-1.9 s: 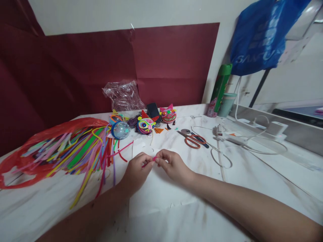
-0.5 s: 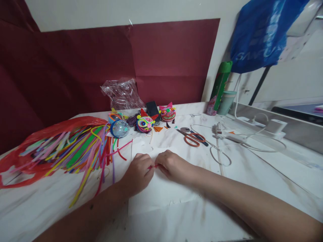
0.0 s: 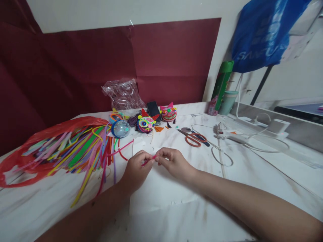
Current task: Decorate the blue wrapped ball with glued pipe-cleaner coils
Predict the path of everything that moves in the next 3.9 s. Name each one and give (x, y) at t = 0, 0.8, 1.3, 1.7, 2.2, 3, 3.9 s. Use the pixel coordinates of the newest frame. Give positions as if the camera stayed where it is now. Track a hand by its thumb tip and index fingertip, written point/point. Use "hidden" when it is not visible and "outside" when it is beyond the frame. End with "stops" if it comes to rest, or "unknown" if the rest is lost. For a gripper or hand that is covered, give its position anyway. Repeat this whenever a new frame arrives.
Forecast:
pink pipe-cleaner coil: (154, 157) (152, 156) (154, 160) (153, 161) (153, 160) (154, 164) (156, 165)
right hand: (156, 158)/(156, 162) (155, 160)/(153, 159) (158, 160)/(157, 164) (156, 162)/(154, 165) (156, 160)/(155, 164) (159, 164)/(156, 168) (161, 166)/(158, 170)

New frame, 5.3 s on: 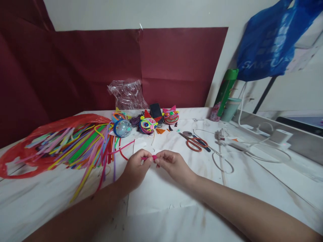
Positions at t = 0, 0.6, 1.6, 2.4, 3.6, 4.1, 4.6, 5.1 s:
pink pipe-cleaner coil: (154, 157) (157, 162) (157, 164) (153, 161) (151, 159) (155, 158) (157, 165) (156, 164)
left hand: (150, 158)/(151, 161) (154, 164)/(153, 168) (153, 164)/(154, 169) (148, 164)/(149, 167) (153, 150)/(153, 151) (152, 161)/(151, 166) (153, 165)/(153, 169) (151, 164)/(151, 168)
right hand: (155, 160)/(155, 160) (161, 164)/(159, 168) (161, 165)/(159, 169) (155, 161)/(154, 166) (150, 150)/(149, 153) (155, 158)/(157, 163) (162, 167)/(159, 170) (157, 166)/(156, 169)

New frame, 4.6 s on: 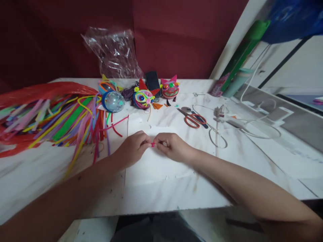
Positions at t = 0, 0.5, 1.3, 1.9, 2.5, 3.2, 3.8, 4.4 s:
pink pipe-cleaner coil: (153, 144) (151, 143) (152, 136) (151, 139) (150, 137) (151, 136) (150, 137) (152, 141)
left hand: (149, 144)/(148, 148) (147, 143)/(147, 147) (149, 140)/(149, 142) (150, 139)/(149, 144) (148, 137)/(148, 141) (150, 140)/(150, 143) (148, 139)/(148, 142) (150, 142)/(149, 145)
right hand: (159, 146)/(155, 149) (153, 145)/(152, 148) (152, 136)/(154, 141) (150, 141)/(153, 146) (151, 138)/(150, 143) (153, 134)/(156, 141) (151, 138)/(151, 141) (153, 138)/(154, 142)

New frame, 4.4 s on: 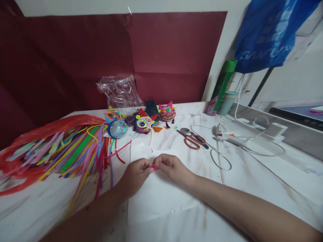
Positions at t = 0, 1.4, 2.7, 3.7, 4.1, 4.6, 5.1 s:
left hand: (153, 168)/(152, 172) (151, 164)/(151, 164) (152, 164)/(152, 166) (153, 166)/(153, 165) (154, 169)/(153, 169) (155, 172)/(154, 173) (153, 165)/(152, 167)

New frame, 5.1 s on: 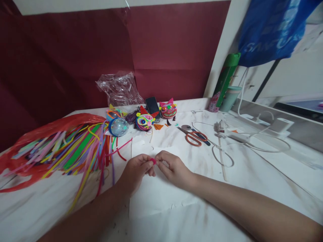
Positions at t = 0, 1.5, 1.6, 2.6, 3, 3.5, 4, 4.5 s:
pink pipe-cleaner coil: (154, 161) (161, 157) (161, 157) (160, 157) (155, 161) (151, 159) (155, 164) (158, 164)
left hand: (154, 162)/(153, 164) (148, 158)/(148, 158) (149, 159)/(149, 159) (151, 162)/(151, 164) (152, 163)/(153, 164) (153, 161)/(151, 163) (156, 164)/(153, 168) (158, 167)/(154, 169)
right hand: (159, 162)/(156, 166) (171, 145)/(168, 146) (170, 149)/(167, 149) (163, 157)/(162, 158) (158, 161)/(158, 162) (159, 157)/(156, 158) (197, 131)/(198, 131) (192, 133)/(192, 133)

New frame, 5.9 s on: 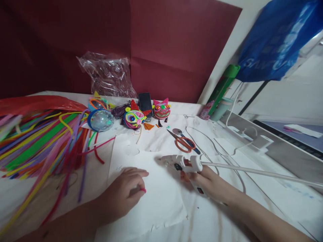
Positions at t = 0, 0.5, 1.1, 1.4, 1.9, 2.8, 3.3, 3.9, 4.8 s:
pink pipe-cleaner coil: (143, 190) (144, 190) (144, 190) (144, 190) (144, 189) (141, 175) (142, 177) (146, 181) (152, 161)
white hot glue gun: (183, 165) (178, 166) (177, 166) (177, 167) (176, 166) (205, 142) (203, 146) stops
left hand: (139, 190)/(143, 194) (141, 189)/(142, 194) (141, 189)/(142, 193) (141, 190)/(142, 193) (141, 189)/(143, 193) (139, 174)/(141, 176) (142, 179)/(140, 182) (134, 175)/(137, 176) (135, 180)/(138, 181)
right hand: (187, 174)/(186, 181) (181, 172)/(180, 182) (180, 173)/(180, 184) (179, 172)/(180, 184) (179, 173)/(180, 184) (207, 147)/(207, 142) (144, 176)/(148, 180) (148, 184)/(145, 183) (153, 162)/(151, 165)

